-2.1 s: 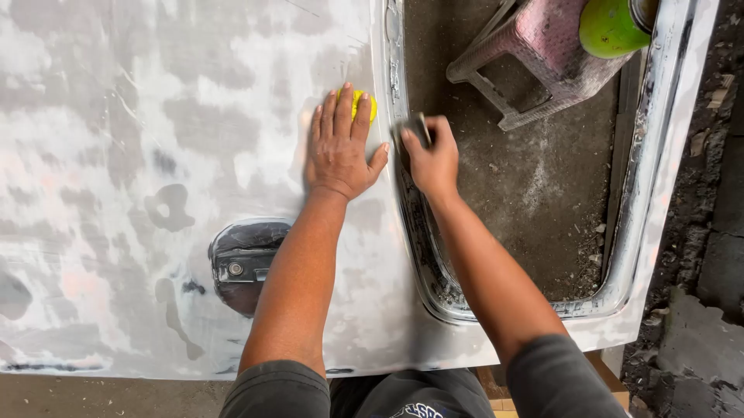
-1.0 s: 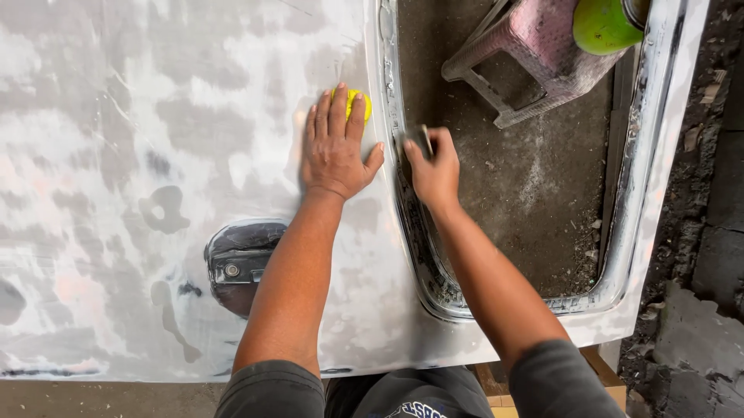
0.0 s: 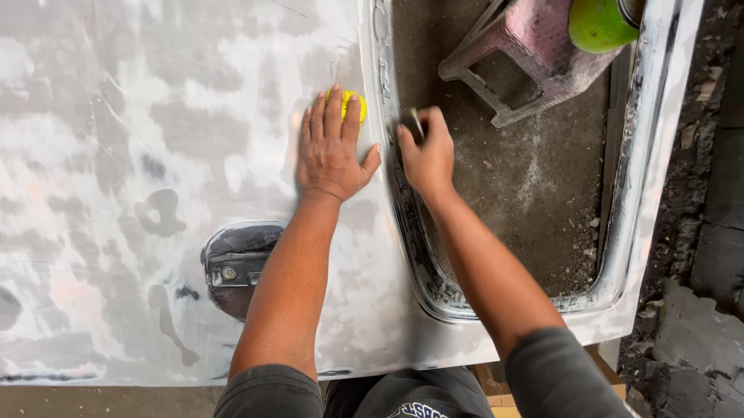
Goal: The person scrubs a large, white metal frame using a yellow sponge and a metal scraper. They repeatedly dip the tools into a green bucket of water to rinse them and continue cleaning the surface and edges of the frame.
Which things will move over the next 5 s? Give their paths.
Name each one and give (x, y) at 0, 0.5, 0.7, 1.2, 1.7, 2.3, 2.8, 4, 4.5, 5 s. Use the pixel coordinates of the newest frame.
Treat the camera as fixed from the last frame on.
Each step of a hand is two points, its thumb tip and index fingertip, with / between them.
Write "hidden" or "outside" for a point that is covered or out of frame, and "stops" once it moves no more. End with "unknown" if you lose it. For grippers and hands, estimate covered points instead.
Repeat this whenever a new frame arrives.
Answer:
yellow sponge cloth: (350, 108) (350, 109) (350, 107) (351, 106) (352, 106) (352, 105) (355, 106) (402, 123) (416, 217) (429, 271)
gray scraper (sanding block): (409, 125) (409, 130) (413, 148) (420, 165) (413, 153) (407, 135) (406, 140) (433, 220) (446, 261) (466, 301)
left hand: (376, 147)/(354, 96) (376, 148)/(354, 98) (376, 147)/(354, 96) (377, 147)/(354, 95) (379, 147)/(356, 95) (378, 147)/(357, 93) (380, 147)/(357, 94) (404, 149)/(403, 118) (426, 243)/(418, 211) (434, 295)/(431, 268)
right hand: (401, 127)/(418, 120) (403, 131)/(418, 122) (405, 149)/(420, 143) (412, 165)/(424, 163) (404, 150)/(419, 150) (398, 135)/(415, 133) (397, 141)/(414, 136) (427, 216)/(438, 215) (438, 256)/(448, 253) (462, 301)/(474, 297)

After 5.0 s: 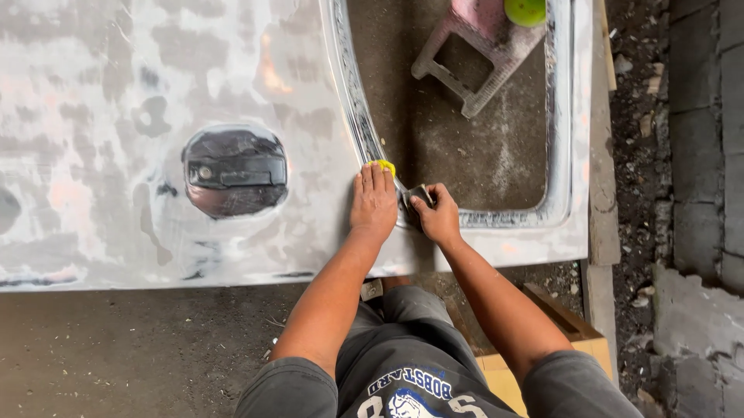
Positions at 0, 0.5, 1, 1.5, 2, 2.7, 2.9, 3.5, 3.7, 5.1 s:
yellow sponge cloth: (382, 171) (404, 214) (440, 220) (455, 220) (454, 213) (528, 223) (539, 218) (632, 204) (671, 192) outside
gray scraper (sanding block): (417, 199) (434, 219) (467, 221) (483, 225) (516, 221) (574, 220) (588, 218) (687, 203) (727, 187) outside
left hand: (388, 193)/(384, 169) (411, 235)/(405, 216) (454, 235)/(448, 224) (460, 233)/(457, 221) (472, 231)/(467, 216) (541, 213)/(547, 204) (555, 211)/(560, 201) (660, 195)/(659, 190) (704, 185)/(702, 179) outside
right hand: (413, 197)/(425, 196) (428, 220)/(442, 214) (462, 222)/(472, 217) (482, 223)/(488, 219) (513, 215)/(515, 215) (577, 217)/(587, 205) (584, 222)/(590, 207) (676, 209)/(688, 193) (714, 197)/(726, 182) outside

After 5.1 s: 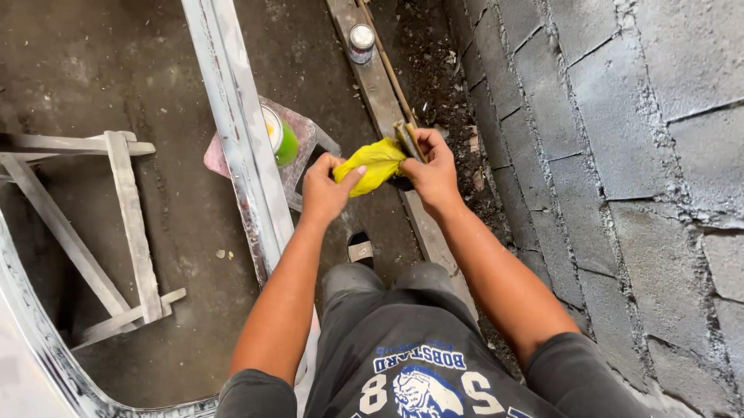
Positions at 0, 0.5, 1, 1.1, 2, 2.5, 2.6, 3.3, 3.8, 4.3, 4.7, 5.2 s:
yellow sponge cloth: (371, 166) (343, 60) outside outside outside outside outside outside outside outside outside outside
gray scraper (sanding block): (409, 143) (371, 25) outside outside outside outside outside outside outside outside outside outside
left hand: (360, 169)/(346, 173) (331, 57)/(324, 25) outside outside outside outside outside outside outside outside outside outside
right hand: (403, 162)/(407, 137) (368, 40)/(368, 22) outside outside outside outside outside outside outside outside outside outside

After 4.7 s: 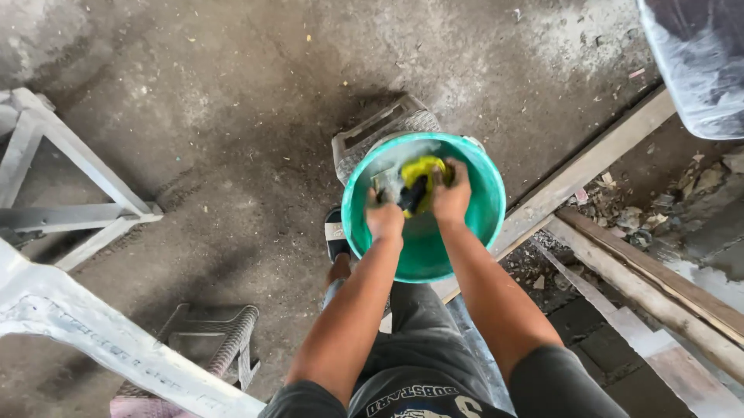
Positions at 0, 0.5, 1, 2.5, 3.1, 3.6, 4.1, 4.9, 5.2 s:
yellow sponge cloth: (423, 179) (419, 202) (440, 215) (440, 290) (114, 407) (102, 405) (8, 371) (1, 376) (9, 371)
gray scraper (sanding block): (382, 188) (384, 194) (420, 222) (408, 323) outside outside outside outside outside
left hand: (388, 190)/(379, 188) (385, 197)/(373, 191) (426, 230)/(422, 216) (425, 341)/(404, 319) outside outside outside outside outside
right hand: (432, 169)/(435, 165) (423, 212)/(428, 200) (434, 205)/(427, 208) (449, 283)/(432, 273) (104, 414)/(102, 393) (147, 405)/(118, 413) (38, 365)/(3, 370) (4, 355)/(9, 377) (25, 352)/(19, 373)

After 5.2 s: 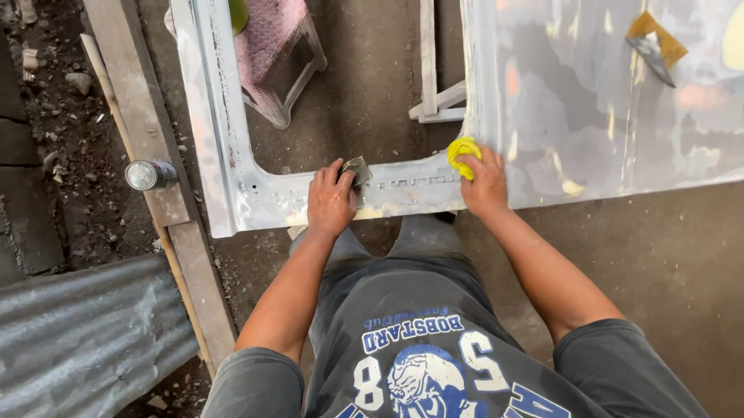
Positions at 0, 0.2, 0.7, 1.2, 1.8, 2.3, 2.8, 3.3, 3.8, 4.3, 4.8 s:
yellow sponge cloth: (464, 156) (469, 154) (409, 182) (472, 174) stops
gray scraper (sanding block): (356, 172) (369, 168) (358, 169) (425, 163) (428, 165) (442, 168) (433, 166) (412, 166) (394, 164) (379, 161) (385, 161)
left hand: (350, 191)/(353, 174) (372, 189)/(364, 173) (356, 179)/(349, 155) (413, 171)/(417, 151) (418, 173)/(424, 154) (433, 176)/(441, 155) (425, 177)/(431, 156) (406, 175)/(408, 154) (385, 176)/(387, 154) (376, 175)/(376, 153) (379, 174)/(382, 152)
right hand: (468, 177)/(459, 161) (471, 179)/(463, 160) (417, 193)/(396, 177) (482, 199)/(465, 175) (482, 197)/(467, 174) (481, 197)/(467, 173) (478, 196)/(465, 171) stops

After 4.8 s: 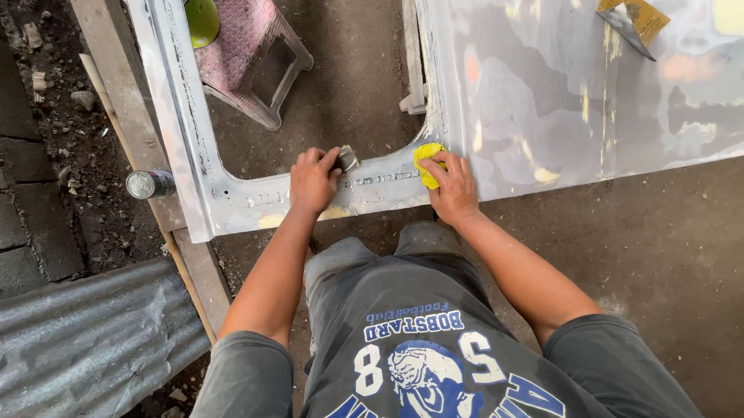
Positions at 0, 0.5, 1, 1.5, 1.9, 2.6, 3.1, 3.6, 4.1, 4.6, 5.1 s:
yellow sponge cloth: (429, 164) (430, 158) (415, 179) (427, 185) stops
gray scraper (sanding block): (345, 159) (352, 158) (373, 158) (408, 149) (435, 127) (416, 149) (432, 135) (436, 125) (439, 130) (434, 136) (409, 149)
left hand: (340, 173)/(341, 151) (344, 173)/(344, 150) (366, 172)/(363, 147) (400, 164)/(398, 139) (426, 141)/(422, 119) (406, 163)/(406, 141) (423, 149)/(421, 125) (428, 140)/(423, 117) (433, 143)/(427, 120) (428, 148)/(425, 124) (402, 161)/(403, 139)
right hand: (434, 186)/(420, 164) (432, 179)/(426, 154) (426, 193)/(408, 184) (433, 206)/(417, 189) (436, 204)/(417, 189) (433, 203)/(417, 188) stops

